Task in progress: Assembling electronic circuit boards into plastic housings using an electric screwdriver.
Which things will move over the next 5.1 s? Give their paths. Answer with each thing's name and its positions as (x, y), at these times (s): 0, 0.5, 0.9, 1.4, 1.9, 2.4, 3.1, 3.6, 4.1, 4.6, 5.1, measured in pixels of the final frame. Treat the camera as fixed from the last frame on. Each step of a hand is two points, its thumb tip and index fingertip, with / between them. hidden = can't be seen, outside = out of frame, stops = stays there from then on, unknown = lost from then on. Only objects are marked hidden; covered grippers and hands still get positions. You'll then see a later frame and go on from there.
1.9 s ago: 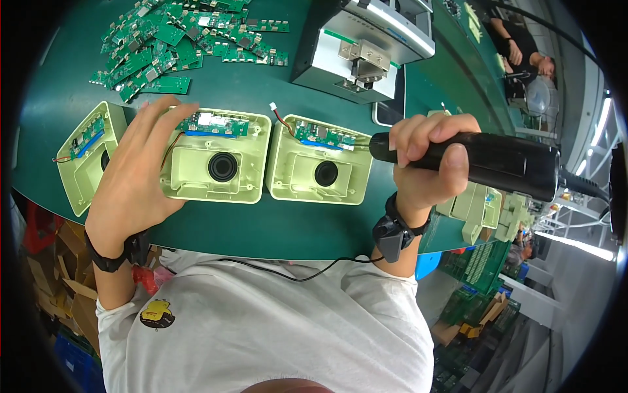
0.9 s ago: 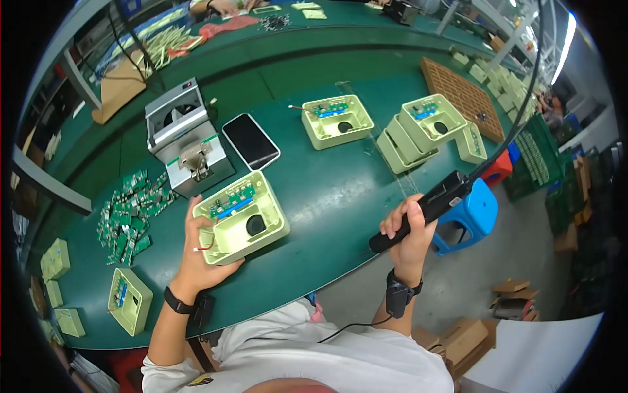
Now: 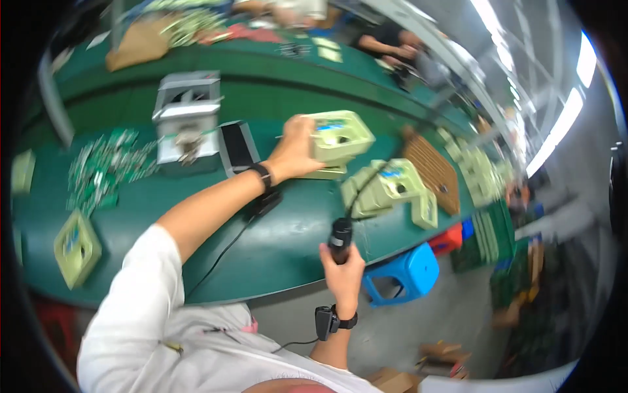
black electric screwdriver: (341, 241) (371, 202) hidden hidden hidden (311, 243) stops
pale green plastic housing: (336, 159) (316, 150) stops
pale green plastic housing: (77, 248) (77, 248) (138, 248) (164, 254) (164, 254) (164, 254) (164, 254) (163, 252) (198, 251) (209, 259) (209, 259)
pale green plastic housing: hidden hidden hidden hidden hidden (41, 264) (74, 278) (70, 267) (70, 267) (81, 274) (125, 266)
pale green plastic housing: hidden hidden hidden hidden (26, 193) (38, 219) (69, 226) stops
green circuit board: hidden hidden hidden (115, 203) (115, 203) (115, 203) (201, 218) (214, 230) (184, 211) (139, 225) (126, 248)
left hand: (324, 158)/(314, 125) (110, 237)/(81, 184) (133, 276)/(103, 230) unknown
right hand: (322, 245)/(332, 249) (357, 199)/(374, 195) (309, 192)/(338, 186) (195, 259)/(194, 222) (160, 219)/(147, 191) (127, 205)/(123, 197) (225, 232)/(216, 220) (233, 232)/(222, 229) (205, 223)/(196, 218) (157, 235)/(145, 228) (144, 248)/(133, 246)

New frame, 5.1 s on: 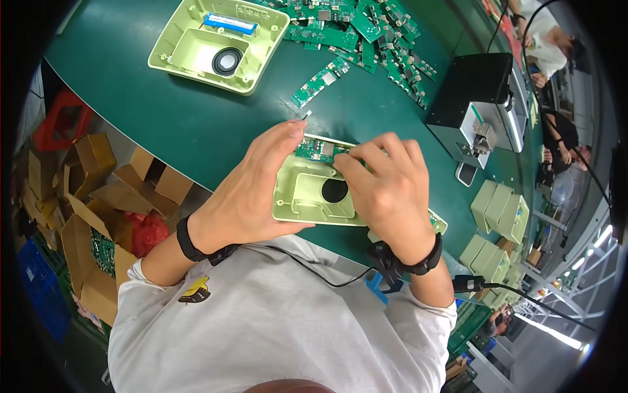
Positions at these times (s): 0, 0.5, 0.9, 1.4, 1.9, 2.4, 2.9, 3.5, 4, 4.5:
black electric screwdriver: (463, 284) (463, 284) hidden hidden hidden hidden hidden (449, 285) (565, 231) (541, 224)
pale green plastic housing: (319, 185) (315, 184) (314, 187) (314, 187) (314, 187) (314, 187) (314, 187) (343, 185) (412, 195) (415, 179)
pale green plastic housing: (219, 44) (219, 44) (219, 44) (200, 103) (234, 107) (226, 114) (211, 102) (220, 62) stops
green circuit board: (322, 150) (324, 153) (334, 157) (334, 157) (334, 157) hidden hidden (353, 158) (426, 179) (429, 161)
green circuit board: (320, 82) (320, 82) (310, 90) (341, 95) (378, 85) (231, 79) (211, 72) (222, 34) stops
left hand: (306, 218)/(307, 134) (306, 221)/(305, 141) (184, 64)/outside (178, 130)/(160, 69) (227, 156)/(176, 65) (230, 163)/(199, 78) (206, 141)/(193, 77) (300, 211)/(346, 149) (374, 209)/(426, 168) (377, 196)/(419, 151)
right hand: (353, 173)/(344, 163) (352, 174)/(344, 158) (344, 88)/(328, 76) (347, 103)/(356, 93) (371, 98)/(374, 92) (252, 88)/(240, 81) (258, 89)/(255, 68) (455, 270)/(451, 276) (572, 198)/(570, 196) (538, 205)/(538, 201)

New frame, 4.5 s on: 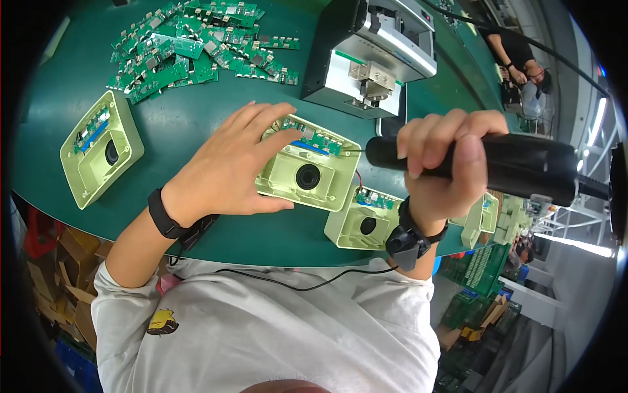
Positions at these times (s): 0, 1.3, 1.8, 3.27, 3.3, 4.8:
black electric screwdriver: (476, 162) (505, 146) (459, 139) (466, 228) (464, 227) (489, 114)
pale green plastic housing: (365, 220) (365, 220) (365, 220) (365, 220) (365, 220) (337, 183)
pale green plastic housing: (309, 164) (317, 159) (314, 161) (300, 168) (300, 168) (220, 151)
green circuit board: (314, 139) (319, 134) (307, 132) (307, 141) (307, 142) (229, 127)
left hand: (281, 198)/(301, 133) (286, 192)/(296, 104) (289, 191)/(291, 98) (255, 193)/(287, 102) (255, 193)/(287, 102) (300, 210)/(316, 141)
right hand: (465, 133)/(468, 127) (523, 125)/(500, 104) (433, 104)/(417, 95) (462, 223)/(467, 211) (462, 224)/(466, 211) (490, 90)/(480, 80)

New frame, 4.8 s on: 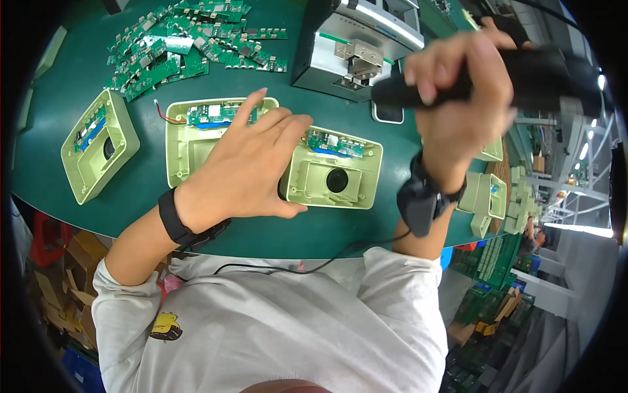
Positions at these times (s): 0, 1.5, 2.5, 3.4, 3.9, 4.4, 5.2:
black electric screwdriver: (486, 84) (462, 73) (459, 177) (460, 192) (460, 253) (449, 236) (443, 238)
pale green plastic housing: (334, 169) (336, 177) (332, 183) hidden hidden (426, 181) (431, 169)
pale green plastic housing: (211, 138) (211, 138) (211, 138) (352, 174) (406, 183) (442, 166) (444, 148)
green circuit board: (220, 115) (220, 115) (220, 115) (359, 148) (416, 165) (449, 156) (454, 138)
left hand: (297, 198)/(309, 125) (293, 206)/(310, 128) (294, 214)/(305, 130) (301, 214)/(355, 130) (370, 202)/(401, 160) (415, 183)/(443, 145) (425, 168)/(450, 128)
right hand: (475, 42)/(464, 37) (535, 109)/(505, 86) (468, 180)/(465, 156) (430, 181)/(437, 188) (448, 227)/(445, 230) (419, 210)/(423, 199) (489, 210)/(468, 198)

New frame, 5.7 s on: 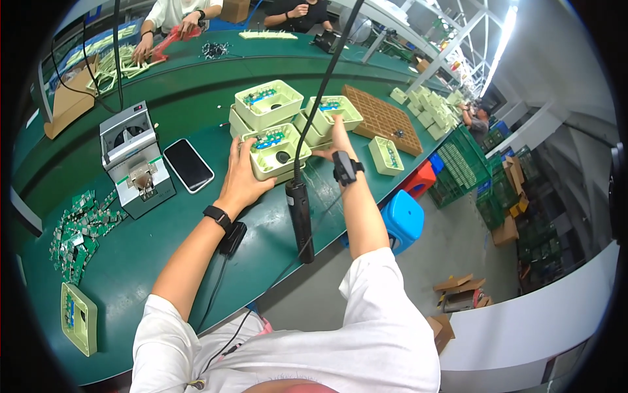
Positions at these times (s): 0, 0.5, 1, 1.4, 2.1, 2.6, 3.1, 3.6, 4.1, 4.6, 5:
pale green plastic housing: (285, 172) (272, 169) (260, 166) stops
pale green plastic housing: (276, 149) (288, 142) (260, 149) stops
pale green plastic housing: (78, 318) (78, 318) (87, 316) (131, 300) (152, 283) stops
pale green plastic housing: hidden hidden hidden hidden hidden (77, 311) (77, 316) (77, 316) (102, 308) (108, 322) (108, 323)
stack of pale green housings: (327, 120) (346, 99) (312, 104) stops
green circuit board: (69, 311) (69, 311) (76, 314) (118, 294) (145, 262) stops
green circuit board: hidden hidden hidden hidden hidden (92, 235) (163, 260) (215, 210) (97, 294) (102, 308) (103, 307)
left hand: (271, 180)/(254, 138) (253, 190)/(229, 135) (101, 335)/(73, 312) unknown
right hand: (335, 113)/(321, 122) (351, 104)/(335, 110) (321, 263)/(322, 213) (158, 330)/(120, 295) (105, 243)/(89, 217) (98, 234)/(97, 225) (182, 255)/(177, 250) (234, 214)/(231, 209) (124, 284)/(114, 281) (121, 298)/(116, 299) (122, 298)/(117, 298)

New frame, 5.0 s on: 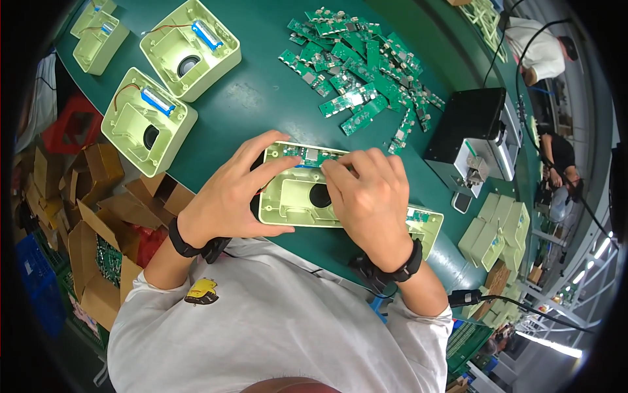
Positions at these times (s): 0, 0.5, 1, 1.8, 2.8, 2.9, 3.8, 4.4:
pale green plastic housing: (148, 121) (140, 123) (174, 153) (180, 168) (191, 154) stops
pale green plastic housing: (190, 49) (190, 49) (190, 49) (190, 49) (190, 49) (190, 49) (198, 51) (172, 45)
green circuit board: (402, 132) (393, 131) (415, 110) (168, 145) (182, 131) stops
green circuit board: hidden hidden hidden hidden hidden hidden (288, 38) (243, 64)
left hand: (286, 224)/(297, 161) (139, 129)/(122, 83) (176, 186)/(130, 125) (209, 192)/(153, 137) (138, 88)/(134, 61) (142, 66)/(143, 45) (179, 88)/(163, 53) (168, 84)/(140, 70)
right hand: (333, 175)/(329, 168) (412, 135)/(403, 124) (423, 124)/(422, 115) (200, 143)/(197, 141) (335, 72)/(327, 62) (336, 66)/(328, 56) (287, 16)/(303, 5) (266, 60)/(258, 49)

